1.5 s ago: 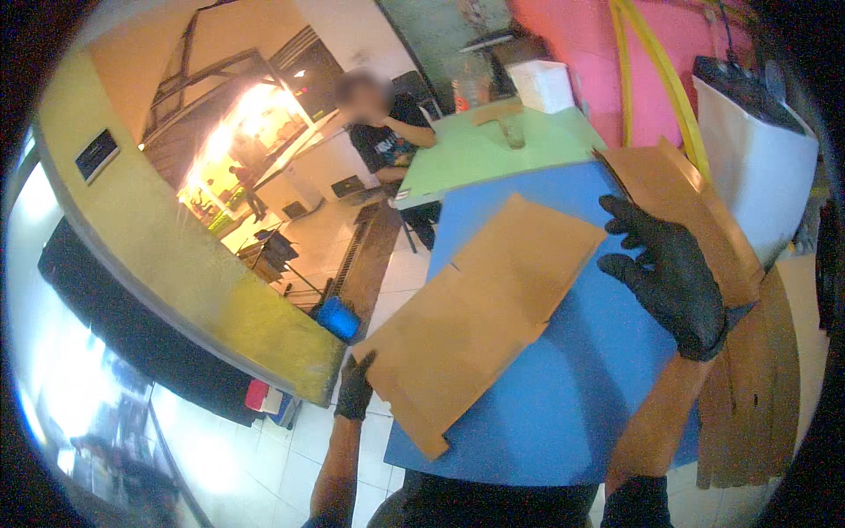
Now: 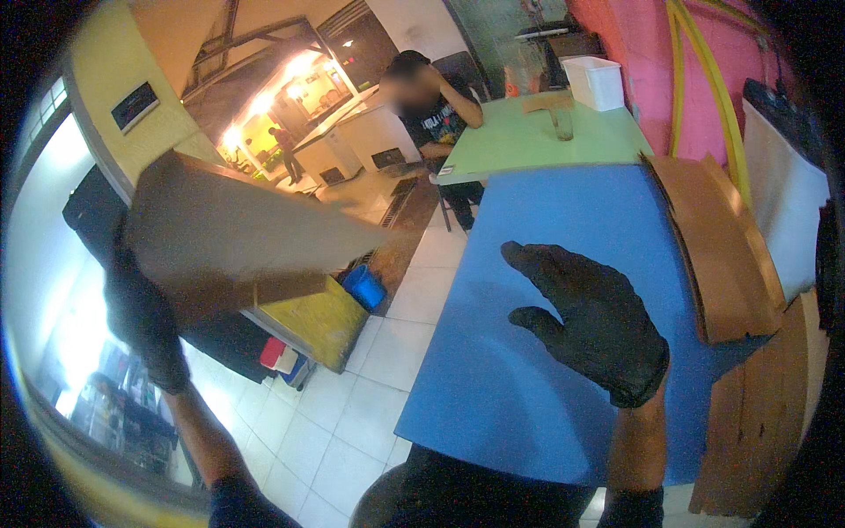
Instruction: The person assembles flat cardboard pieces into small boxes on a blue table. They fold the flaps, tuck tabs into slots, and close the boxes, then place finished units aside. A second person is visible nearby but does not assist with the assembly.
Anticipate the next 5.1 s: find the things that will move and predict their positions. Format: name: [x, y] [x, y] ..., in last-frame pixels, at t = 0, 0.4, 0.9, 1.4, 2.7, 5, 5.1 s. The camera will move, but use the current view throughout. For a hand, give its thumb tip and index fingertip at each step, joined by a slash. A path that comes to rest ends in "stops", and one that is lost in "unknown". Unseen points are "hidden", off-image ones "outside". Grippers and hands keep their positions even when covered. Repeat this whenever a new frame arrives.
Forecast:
brown cardboard box blank: [244, 238] [240, 266] [469, 356] [494, 368] [494, 375] [473, 388] [472, 388]
left hand: [130, 268]/[125, 237] [138, 185]/[155, 130] [442, 232]/[464, 204] [411, 255]/[440, 239] [468, 292]/[466, 258] [379, 295]/[391, 285] [375, 295]/[387, 284]
right hand: [525, 314]/[520, 248] [568, 255]/[580, 183] [554, 245]/[560, 181] [567, 226]/[567, 212] [518, 275]/[519, 238] [531, 303]/[526, 292] [535, 301]/[530, 290]

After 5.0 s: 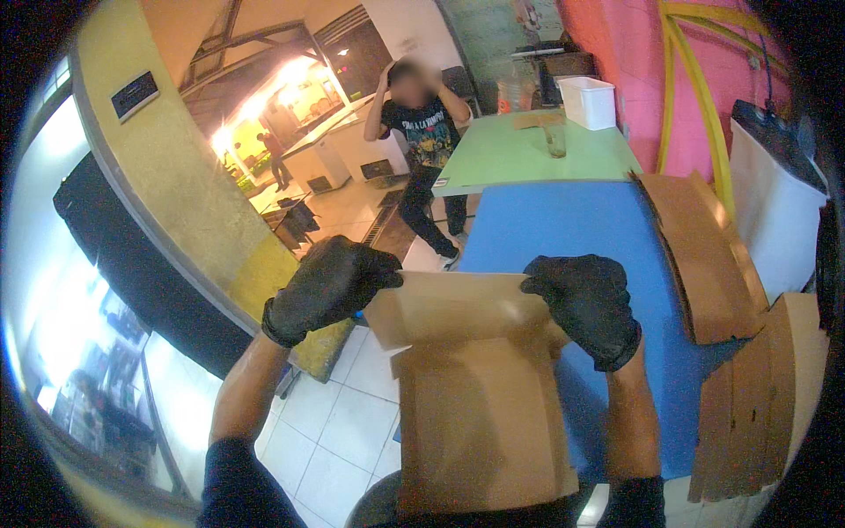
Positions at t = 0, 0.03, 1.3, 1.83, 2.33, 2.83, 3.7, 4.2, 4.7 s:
brown cardboard box blank: [481, 376] [480, 376] [483, 363] [469, 391] [520, 381] [534, 352] [523, 321] [506, 307] [493, 293]
left hand: [388, 285]/[400, 276] [384, 286]/[395, 276] [386, 288]/[385, 260] [439, 261]/[419, 231] [441, 281]/[448, 276] [437, 296]/[466, 258] [424, 231]/[441, 243] [419, 264]/[433, 255] [421, 254]/[421, 263]
right hand: [535, 294]/[530, 284] [539, 293]/[534, 282] [624, 227]/[625, 215] unknown

